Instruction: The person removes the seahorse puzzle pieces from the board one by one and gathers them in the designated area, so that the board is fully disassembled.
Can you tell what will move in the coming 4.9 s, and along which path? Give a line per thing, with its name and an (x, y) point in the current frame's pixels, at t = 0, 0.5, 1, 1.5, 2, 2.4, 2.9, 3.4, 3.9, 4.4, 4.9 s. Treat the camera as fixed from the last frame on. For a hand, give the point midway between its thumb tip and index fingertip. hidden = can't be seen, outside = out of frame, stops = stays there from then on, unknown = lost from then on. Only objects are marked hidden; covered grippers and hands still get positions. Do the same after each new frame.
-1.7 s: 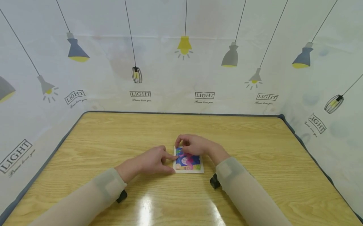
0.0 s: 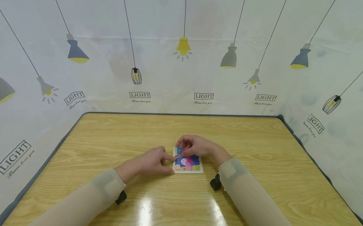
blue and green corner puzzle piece: (180, 151) (180, 150) (180, 149) (189, 143) (200, 140) (206, 139) (212, 133) (212, 132) (211, 133) (212, 130) (212, 130)
right hand: (180, 149) (179, 148) (179, 147) (186, 139) (198, 138) (206, 137) (212, 131) stops

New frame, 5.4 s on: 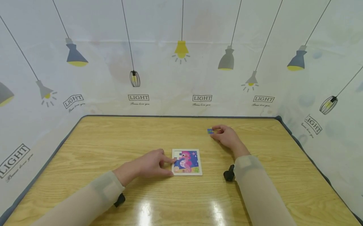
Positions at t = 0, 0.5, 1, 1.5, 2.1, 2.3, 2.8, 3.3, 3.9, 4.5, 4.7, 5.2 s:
right hand: (211, 131) (211, 130) (210, 129) (210, 129) (211, 128) (211, 128) (205, 135) (190, 146) (184, 152) stops

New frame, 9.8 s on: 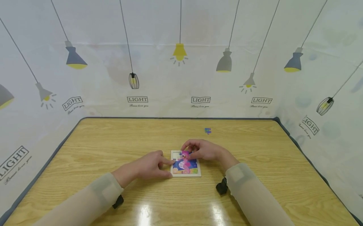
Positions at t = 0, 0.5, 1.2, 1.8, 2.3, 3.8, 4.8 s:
pink seahorse head puzzle piece: (185, 154) (185, 154) (188, 151) (202, 144) (217, 143) (225, 134) (220, 131)
right hand: (185, 152) (184, 151) (187, 147) (203, 141) (214, 142) (223, 132) (220, 129)

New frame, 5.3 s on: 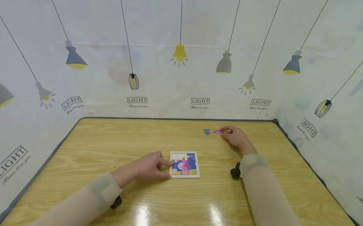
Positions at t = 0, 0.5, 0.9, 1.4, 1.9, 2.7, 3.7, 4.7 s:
right hand: (219, 131) (219, 130) (219, 130) (219, 130) (219, 130) (219, 130) (196, 148) (190, 158)

